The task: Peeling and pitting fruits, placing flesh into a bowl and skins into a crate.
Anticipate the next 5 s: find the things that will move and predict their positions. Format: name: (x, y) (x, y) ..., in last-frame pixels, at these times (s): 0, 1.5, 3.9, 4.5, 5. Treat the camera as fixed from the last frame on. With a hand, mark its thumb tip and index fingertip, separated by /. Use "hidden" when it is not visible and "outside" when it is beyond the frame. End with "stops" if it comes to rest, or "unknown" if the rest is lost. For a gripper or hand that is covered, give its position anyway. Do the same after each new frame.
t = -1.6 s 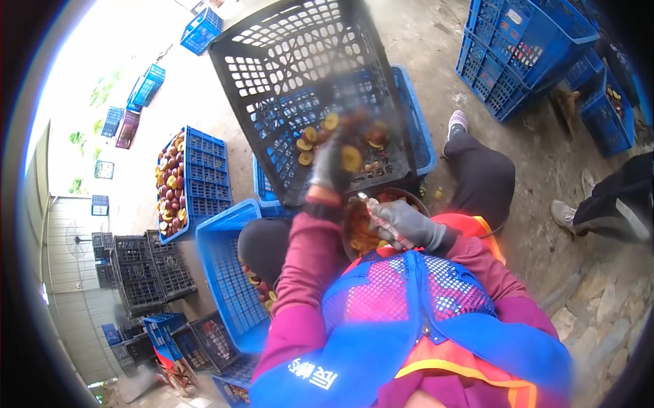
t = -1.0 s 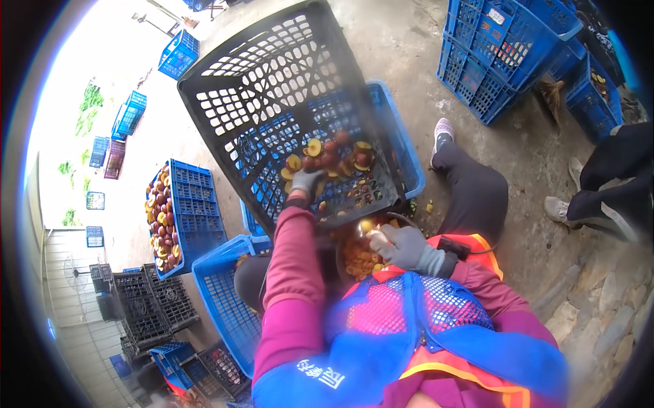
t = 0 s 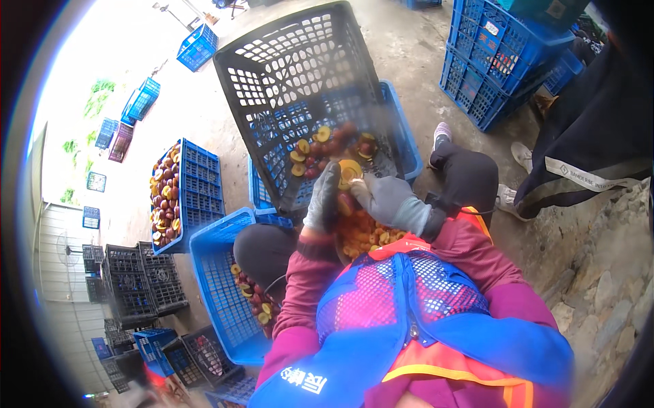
pitting knife with wrapped handle: (358, 186) (372, 225) (369, 190) (375, 195) (363, 203)
red plum half: (349, 171) (357, 192) hidden hidden hidden
left hand: (343, 172)/(351, 165) (351, 190)/(360, 186) (344, 169)/(357, 161) (367, 179)/(370, 170) (331, 175)/(353, 173)
right hand: (361, 192)/(362, 190) (376, 218)/(382, 241) (366, 193)/(377, 195) (373, 197)/(382, 200) (362, 200)/(365, 207)

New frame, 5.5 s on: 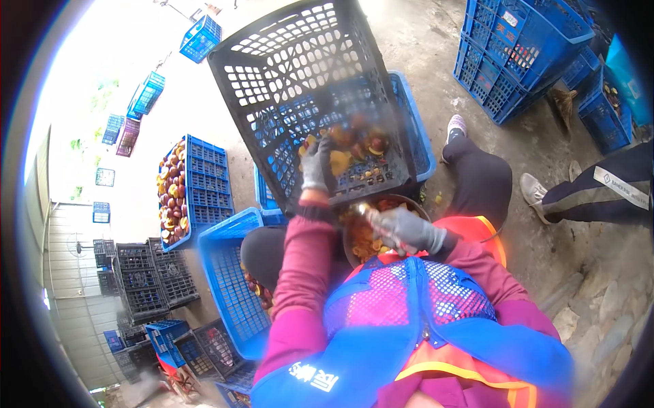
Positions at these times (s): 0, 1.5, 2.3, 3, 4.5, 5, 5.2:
pitting knife with wrapped handle: (371, 214) (387, 215) (384, 238) (386, 200) (389, 225) (374, 178) (375, 194)
red plum half: (338, 161) (363, 219) (248, 289) hidden hidden hidden hidden
red plum half: hidden (373, 192) (246, 268) hidden hidden hidden hidden
red plum half: hidden hidden hidden hidden hidden (344, 178) (359, 210)
red plum half: hidden hidden hidden hidden hidden (346, 156) (361, 181)
left hand: (340, 145)/(340, 144) (371, 185)/(380, 184) (245, 240)/(232, 228) (340, 138)/(335, 135) (350, 141)/(339, 135) (351, 172)/(333, 142) (361, 194)/(359, 167)
right hand: (370, 215)/(372, 238) (381, 200)/(383, 225) (379, 242)/(383, 244) (385, 212)/(381, 204) (387, 229)/(398, 230) (375, 188)/(376, 180) (372, 200)/(372, 190)

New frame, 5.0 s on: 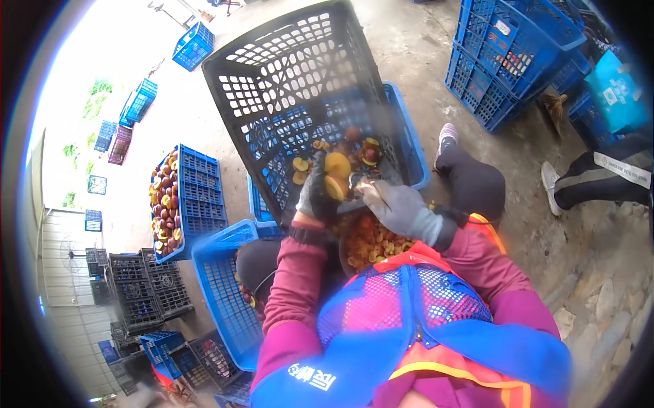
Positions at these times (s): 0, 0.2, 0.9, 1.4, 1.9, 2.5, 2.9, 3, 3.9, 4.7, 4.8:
pitting knife with wrapped handle: (366, 189) (367, 204) (369, 248) (380, 232) (382, 202) (368, 203) (365, 211) (366, 211) (395, 248) (386, 216) (398, 191)
red plum half: (335, 188) (352, 220) (321, 265) hidden hidden hidden hidden hidden hidden hidden hidden
red plum half: (337, 165) (354, 192) (323, 233) hidden hidden hidden hidden hidden hidden hidden hidden
red plum half: hidden hidden hidden hidden (329, 148) (351, 192) (354, 197) (356, 197) hidden hidden hidden
left hand: (342, 181)/(324, 151) (354, 205)/(352, 178) (316, 230)/(321, 223) (318, 158)/(310, 143) (335, 145)/(331, 144) (337, 183)/(352, 179) (350, 196)/(353, 179) (351, 195)/(355, 179) (230, 250)/(221, 246) (350, 158)/(349, 156) (360, 155)/(364, 151)
right hand: (368, 198)/(368, 190) (365, 211)/(364, 200) (369, 256)/(373, 260) (380, 239)/(386, 237) (375, 212)/(380, 208) (364, 209)/(370, 203) (367, 213)/(368, 213) (368, 215)/(365, 216) (400, 258)/(400, 254) (383, 224)/(387, 216) (391, 207)/(391, 196)

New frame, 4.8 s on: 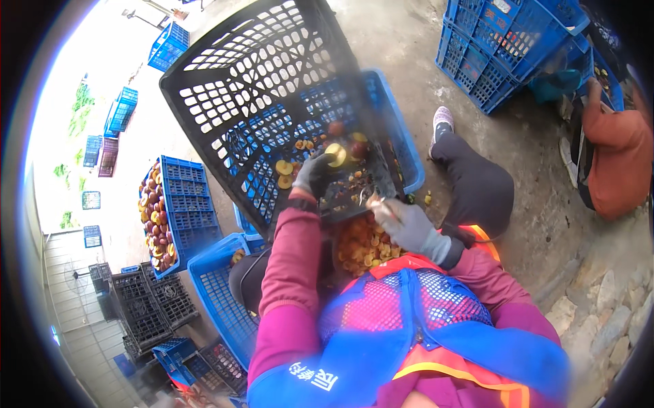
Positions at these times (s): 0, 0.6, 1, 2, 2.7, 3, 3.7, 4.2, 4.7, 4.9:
pitting knife with wrapped handle: (380, 206) (359, 217) (356, 231) (377, 219) (377, 192) (368, 210) (374, 266) (372, 269) (373, 245) (377, 240)
red plum half: (335, 154) (343, 204) (346, 209) hidden hidden (351, 230) (316, 257) (296, 273) hidden hidden
red plum half: hidden hidden hidden (318, 168) (346, 156) (357, 198) (356, 230) (287, 246) hidden hidden
left hand: (336, 157)/(341, 151) (339, 195)/(351, 181) (326, 190)/(345, 191) (306, 162)/(301, 158) (352, 156)/(348, 147) (353, 213)/(358, 191) (346, 223)/(354, 218) (270, 238)/(295, 233) (335, 177)/(332, 160) (359, 168)/(364, 159)
right hand: (373, 226)/(373, 211) (355, 223)/(368, 217) (350, 232)/(357, 239) (375, 224)/(372, 220) (378, 207)/(380, 194) (365, 220)/(373, 209) (362, 259)/(366, 276) (365, 271)/(361, 274) (373, 255)/(371, 255) (378, 251)/(370, 245)

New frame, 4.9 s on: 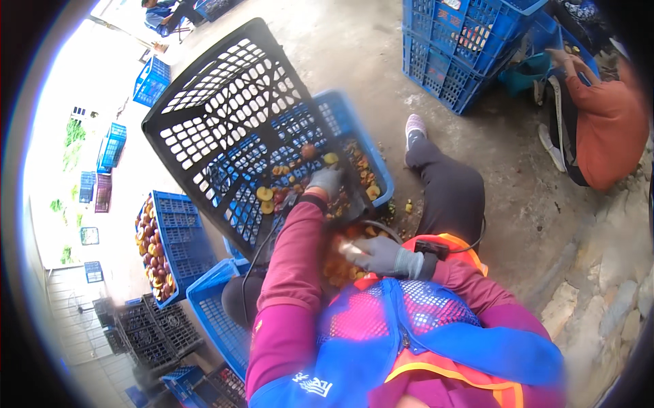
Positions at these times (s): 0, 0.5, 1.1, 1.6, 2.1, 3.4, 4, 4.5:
pitting knife with wrapped handle: (350, 250) (346, 209) (339, 239) (336, 250) (351, 282) (338, 234) (357, 278) (344, 277)
red plum half: hidden (322, 181) (326, 219) (328, 226) (290, 204) (319, 256) (324, 274) hidden
red plum half: hidden hidden hidden hidden hidden (321, 229) (332, 248) hidden
left hand: (337, 184)/(342, 175) (335, 200)/(321, 175) (341, 228)/(328, 204) (329, 224)/(321, 208) (279, 184)/(291, 182) (316, 239)/(322, 214) (322, 248)/(335, 239) (229, 257)/(213, 248)
right hand: (350, 260)/(345, 254) (345, 218)/(346, 200) (339, 246)/(343, 238) (335, 253)/(335, 250) (347, 293)/(337, 276) (333, 244)/(340, 231) (344, 263)/(348, 288) (349, 287)/(354, 277)

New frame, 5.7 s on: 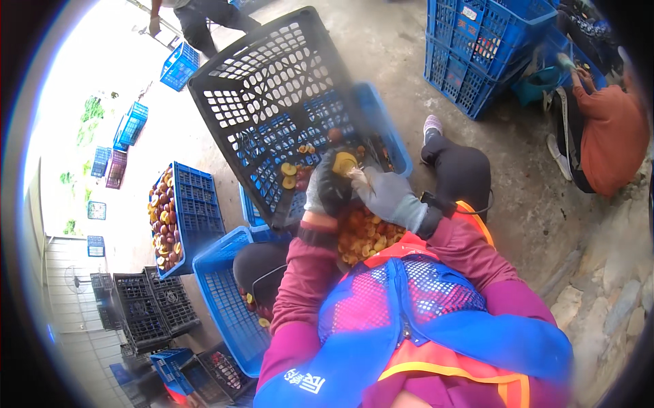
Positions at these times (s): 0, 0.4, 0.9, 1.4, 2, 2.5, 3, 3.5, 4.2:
pitting knife with wrapped handle: (359, 177) (364, 197) (368, 194) (367, 224) (372, 189) (357, 185) (375, 218) (368, 186) (352, 230)
red plum half: (344, 163) (355, 184) (361, 182) (346, 169) (333, 156) (341, 199) (348, 217) hidden hidden
red plum half: hidden hidden hidden hidden (338, 141) (347, 174) (357, 193) (340, 196) (286, 221)
left hand: (344, 171)/(351, 156) (359, 176)/(359, 169) (362, 178)/(361, 169) (352, 132)/(350, 130) (342, 148)/(341, 138) (349, 187)/(345, 165) (342, 176)/(362, 182) (339, 197)/(339, 178) (285, 225)/(290, 214)
right hand: (356, 181)/(366, 179) (360, 198)/(369, 200) (363, 197)/(373, 197) (366, 224)/(374, 225) (365, 189)/(375, 187) (353, 192)/(366, 188) (361, 205)/(367, 233) (365, 203)/(365, 190) (353, 241)/(357, 237)

